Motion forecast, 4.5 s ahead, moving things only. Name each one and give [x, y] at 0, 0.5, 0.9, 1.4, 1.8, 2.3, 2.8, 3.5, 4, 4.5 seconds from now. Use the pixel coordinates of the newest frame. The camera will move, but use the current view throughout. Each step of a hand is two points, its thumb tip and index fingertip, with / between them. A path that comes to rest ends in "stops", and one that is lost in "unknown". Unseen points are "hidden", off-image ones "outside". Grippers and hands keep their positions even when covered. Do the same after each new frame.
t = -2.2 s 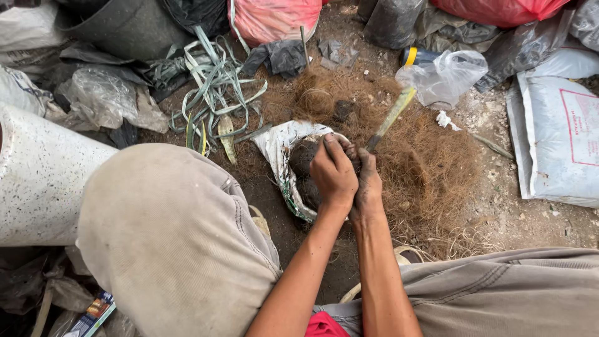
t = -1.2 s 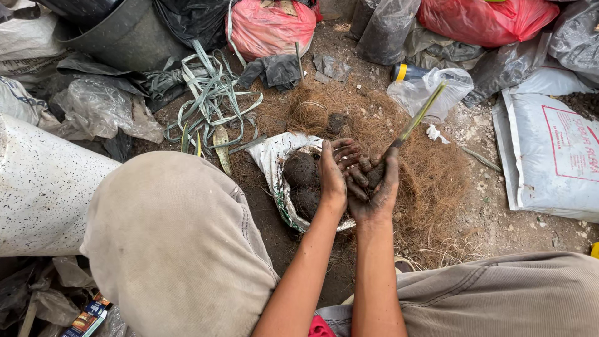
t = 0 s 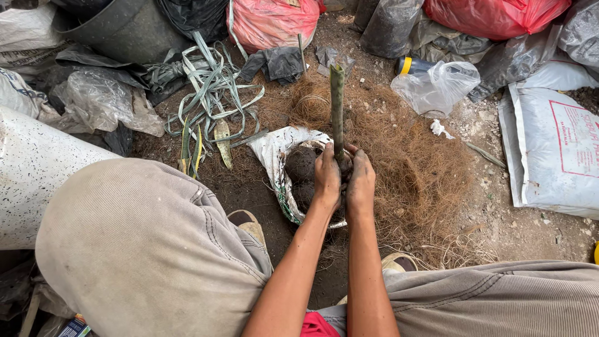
snake plant cutting with soil ball: [338, 140] [369, 162] [374, 161] [374, 167] [360, 162] [336, 177] [368, 180] [342, 158] [380, 166] [357, 156]
left hand: [330, 145]/[344, 157] [350, 152]/[350, 141] [357, 150]/[357, 163] [352, 154]/[352, 163] [323, 139]/[342, 145] [325, 143]/[343, 149] [353, 152]/[360, 167] [327, 152]/[339, 171] [333, 150]/[338, 142] [331, 152]/[344, 159]
right hand: [361, 152]/[345, 147] [372, 154]/[349, 154] [371, 155]/[352, 153] [368, 159]/[352, 159] [370, 156]/[356, 151] [355, 155]/[336, 160] [366, 158]/[352, 151] [362, 160]/[341, 168] [383, 156]/[371, 151] [342, 159]/[336, 157]

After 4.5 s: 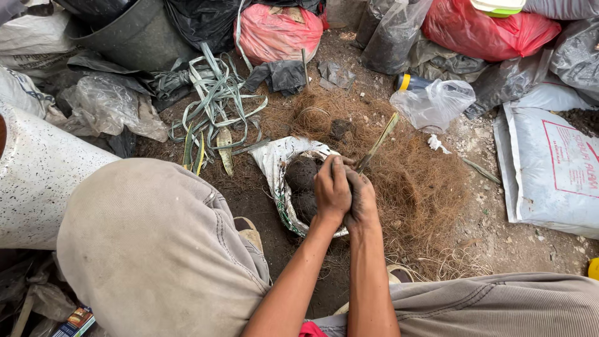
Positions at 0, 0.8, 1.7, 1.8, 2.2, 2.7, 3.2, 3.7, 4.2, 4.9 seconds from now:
snake plant cutting with soil ball: [362, 165] [380, 169] [305, 150] [300, 153] [304, 155] [303, 157] [306, 154] [319, 163] [300, 167] [321, 163]
clump of dark soil: hidden hidden hidden hidden hidden [347, 190] [355, 178] [362, 175] [391, 179] [358, 170]
left hand: [338, 160]/[349, 167] [320, 156]/[338, 162] [308, 155]/[309, 161] [303, 156]/[306, 161] [307, 160]/[308, 165] [306, 160]/[308, 166] [318, 157]/[313, 161] [347, 163]/[336, 168] [321, 154]/[312, 162] [345, 162]/[334, 168]
right hand: [348, 167]/[342, 166] [375, 165]/[366, 173] [360, 164]/[355, 162] [353, 176]/[358, 173] [332, 199]/[360, 186] [336, 194]/[354, 188] [363, 181]/[370, 183] [375, 173]/[371, 173] [398, 174]/[395, 174] [357, 173]/[359, 173]

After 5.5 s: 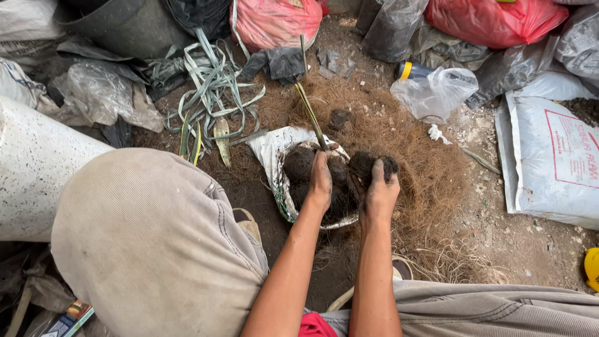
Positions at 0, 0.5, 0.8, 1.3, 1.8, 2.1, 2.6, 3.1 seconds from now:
snake plant cutting with soil ball: [322, 144] [339, 141] [338, 139] [325, 140] [315, 140] [353, 150] [371, 155] [385, 162]
clump of dark soil: [372, 167] [368, 170] [368, 166] [357, 162] [344, 165] hidden hidden hidden
left hand: [327, 153]/[333, 150] [336, 148]/[339, 141] [335, 146]/[340, 135] [324, 146]/[326, 141] [316, 146]/[319, 147] [344, 147]/[357, 155] [349, 151]/[362, 141] [305, 144]/[321, 138]
right hand: [380, 163]/[377, 165] [369, 166]/[367, 165] [362, 165]/[361, 162] [350, 162]/[357, 159] [354, 167]/[350, 157] [382, 163]/[365, 153] [378, 160]/[360, 149] [381, 159]/[376, 161]

